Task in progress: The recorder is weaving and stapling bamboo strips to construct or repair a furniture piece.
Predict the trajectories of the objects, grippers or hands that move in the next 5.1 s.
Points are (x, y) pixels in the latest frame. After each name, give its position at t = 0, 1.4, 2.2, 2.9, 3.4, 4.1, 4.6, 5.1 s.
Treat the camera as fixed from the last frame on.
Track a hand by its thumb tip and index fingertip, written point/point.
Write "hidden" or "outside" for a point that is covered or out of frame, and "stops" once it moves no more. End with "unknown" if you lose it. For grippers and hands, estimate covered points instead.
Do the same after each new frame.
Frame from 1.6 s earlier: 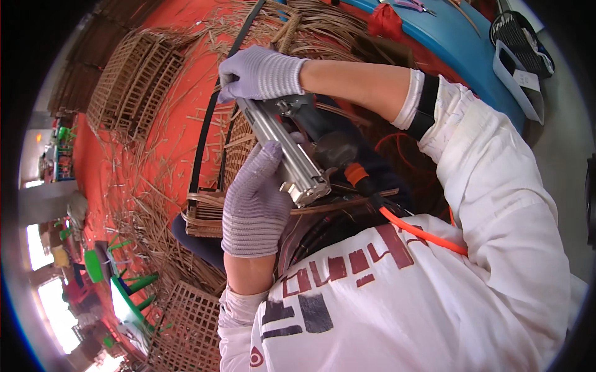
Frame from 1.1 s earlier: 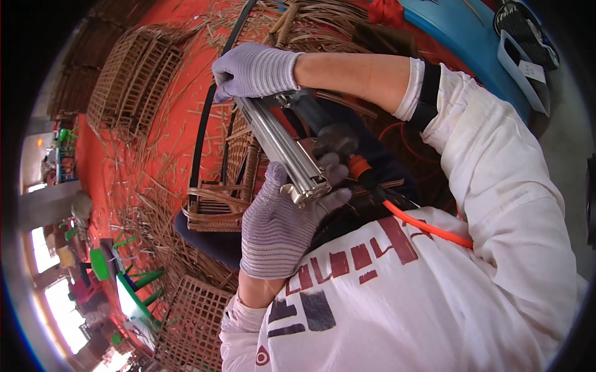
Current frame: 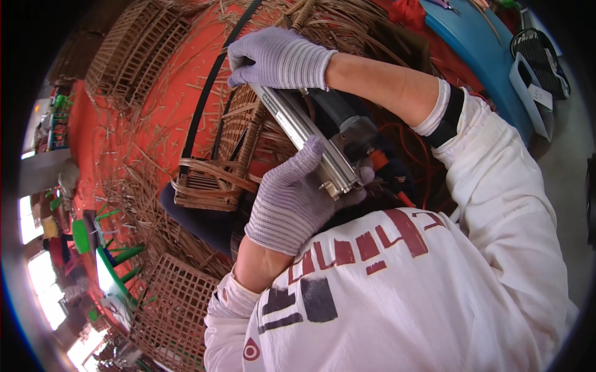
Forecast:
gray pneumatic staple gun: (317, 130) (400, 40) (479, 35) (458, 44) stops
woven bamboo furniture frame: (235, 130) (235, 130) (235, 130) (218, 124) (195, 193) (204, 172) (221, 192) (208, 181)
left hand: (311, 133)/(353, 137) (347, 76)/(345, 58) (142, 203)/(137, 182) (206, 191)/(182, 191) (167, 215)/(152, 208) (156, 189)/(146, 177) (156, 187)/(152, 174) (158, 178)/(154, 166)
right hand: (233, 81)/(246, 70) (406, 69)/(386, 74) (483, 49)/(494, 42) (289, 95)/(274, 88) (291, 129)/(279, 111) (278, 126)/(258, 112) (146, 245)/(127, 244) (149, 134)/(144, 129)

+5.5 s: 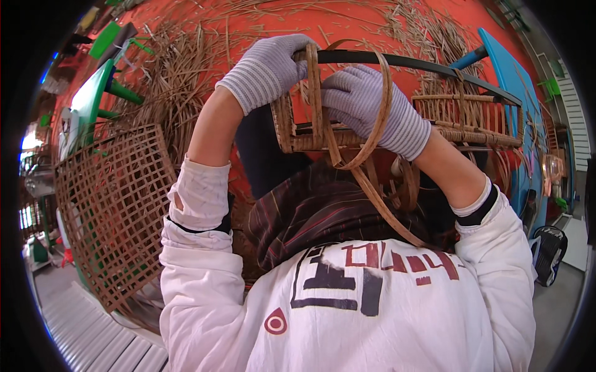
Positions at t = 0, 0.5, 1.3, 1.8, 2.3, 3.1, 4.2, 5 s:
woven bamboo furniture frame: (396, 130) (404, 121) (410, 114) (400, 116) (406, 110) (385, 72) (384, 65) (379, 71)
flat bamboo binding strip: (316, 102) (326, 121) (309, 116) (317, 143) (317, 129) (287, 38) (288, 22) (283, 26)
left hand: (305, 62)/(312, 46) (297, 75)/(306, 51) (291, 80)/(312, 56) (299, 77)/(316, 55) (293, 67)/(308, 47) (285, 20)/(290, 7) (278, 5)/outside (281, 8)/outside
right hand: (332, 113)/(322, 97) (346, 151)/(335, 140) (327, 121)/(320, 121) (328, 155)/(319, 146) (335, 149)/(325, 141) (443, 108)/(437, 91) (428, 106)/(422, 92) (434, 104)/(428, 90)

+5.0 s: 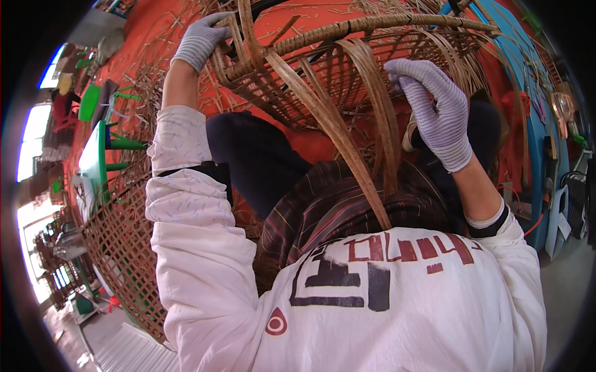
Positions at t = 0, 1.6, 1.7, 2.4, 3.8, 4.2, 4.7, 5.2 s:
woven bamboo furniture frame: (349, 56) (365, 65) (364, 66) (374, 79) (378, 90) (379, 97) stops
flat bamboo binding strip: (244, 42) (252, 55) (251, 56) (254, 44) (257, 32) (242, 38) (256, 50) (259, 74)
left hand: (229, 29)/(233, 13) (246, 46)/(246, 34) (246, 45)/(246, 33) (257, 61)/(253, 41) (256, 49)/(251, 53) (253, 46)/(253, 53) (256, 45)/(259, 54) (249, 51)/(246, 56)
right hand: (405, 79)/(392, 66) (281, 52)/(263, 53) (281, 53)/(264, 54) (267, 29)/(254, 29) (278, 35)/(266, 26) (293, 61)/(280, 56) (283, 55)/(265, 31) (271, 70)/(262, 51)

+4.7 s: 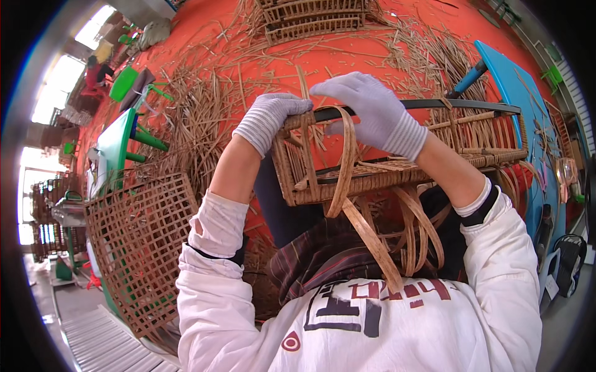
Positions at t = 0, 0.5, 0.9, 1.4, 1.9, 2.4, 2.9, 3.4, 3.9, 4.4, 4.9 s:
woven bamboo furniture frame: (396, 167) (397, 167) (393, 166) (394, 171) (388, 170) (383, 167) (393, 172) (396, 169) (396, 163) (397, 163) (389, 165)
flat bamboo binding strip: (304, 102) (303, 127) (303, 120) (306, 121) (298, 128) (300, 126) (309, 133) (313, 124) (313, 111) (319, 106) (315, 99)
left hand: (304, 98)/(305, 106) (298, 103)/(293, 105) (307, 116)/(299, 104) (303, 110)/(297, 109) (293, 112)/(291, 112) (292, 103)/(292, 104) (302, 103)/(302, 101) (315, 121)/(307, 103) (319, 112)/(307, 96) (325, 117)/(309, 100) (322, 111)/(309, 100)
right hand: (329, 118)/(319, 93) (315, 127)/(310, 108) (315, 116)/(308, 101) (324, 112)/(316, 96) (331, 111)/(324, 101) (303, 130)/(299, 136) (319, 127)/(330, 147) (327, 134)/(333, 151) (341, 112)/(340, 138) (353, 101)/(349, 102) (319, 103)/(325, 95)

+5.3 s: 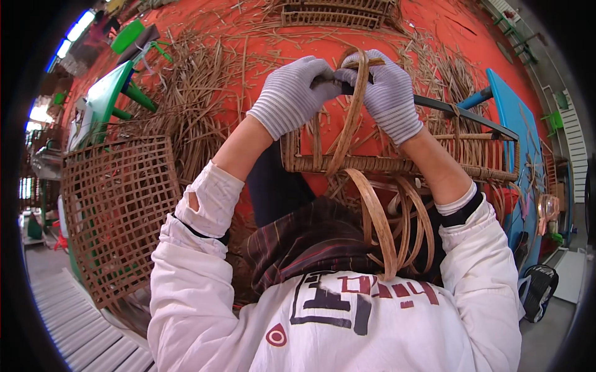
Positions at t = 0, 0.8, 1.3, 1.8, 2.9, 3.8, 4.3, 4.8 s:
gray pneumatic staple gun: (521, 249) (521, 249) (521, 249) (521, 249) (521, 249) (521, 249) (521, 249) (527, 263)
woven bamboo furniture frame: (396, 156) (394, 155) (398, 154) (402, 135) (389, 123) (392, 120) stops
flat bamboo binding strip: (345, 67) (344, 67) (342, 58) (327, 49) (305, 30) (313, 35) (320, 30) (323, 33)
left hand: (327, 85)/(328, 76) (325, 77)/(324, 75) (341, 88)/(319, 79) (336, 63)/(312, 68) (319, 39)/(302, 49) (320, 42)/(307, 51) (318, 39)/(314, 42) (282, 33)/(278, 39)
right hand: (345, 76)/(350, 65) (344, 74)/(348, 65) (351, 66)/(356, 56) (483, 126)/(485, 117) (480, 197)/(483, 190) (464, 182)/(467, 175) (480, 179)/(485, 173) (521, 244)/(525, 245)

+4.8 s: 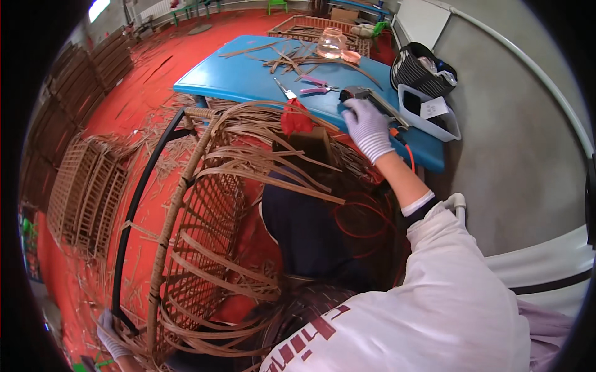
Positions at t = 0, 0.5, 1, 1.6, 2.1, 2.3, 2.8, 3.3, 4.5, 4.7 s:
gray pneumatic staple gun: (372, 105) (362, 102) (347, 51) (109, 335) (108, 343) (109, 346) (110, 351) (111, 351) (350, 114) (351, 115)
woven bamboo furniture frame: (191, 228) (182, 238) (176, 264) (171, 302) (173, 301) (174, 302) (176, 303) (174, 305) (183, 268) (186, 264)
flat bamboo binding strip: (105, 294) (108, 294) (110, 294) (111, 289) (112, 286) (113, 287) (113, 287) (114, 291) (148, 322) (150, 323)
left hand: (106, 310)/(110, 315) (110, 317)/(116, 326) (113, 294)/(122, 299) (115, 293)/(122, 298) (113, 289)/(122, 294) (114, 290)/(122, 295) (114, 292)/(124, 296) (113, 295)/(122, 299) (112, 312)/(122, 317) (115, 311)/(122, 316)
right hand: (345, 113)/(349, 105) (362, 112)/(366, 92) (359, 17)/(365, 31) (110, 325)/(119, 315) (111, 331)/(119, 321) (112, 334)/(119, 323) (111, 339)/(120, 326) (111, 337)/(121, 323) (348, 107)/(351, 109) (353, 105)/(354, 108)

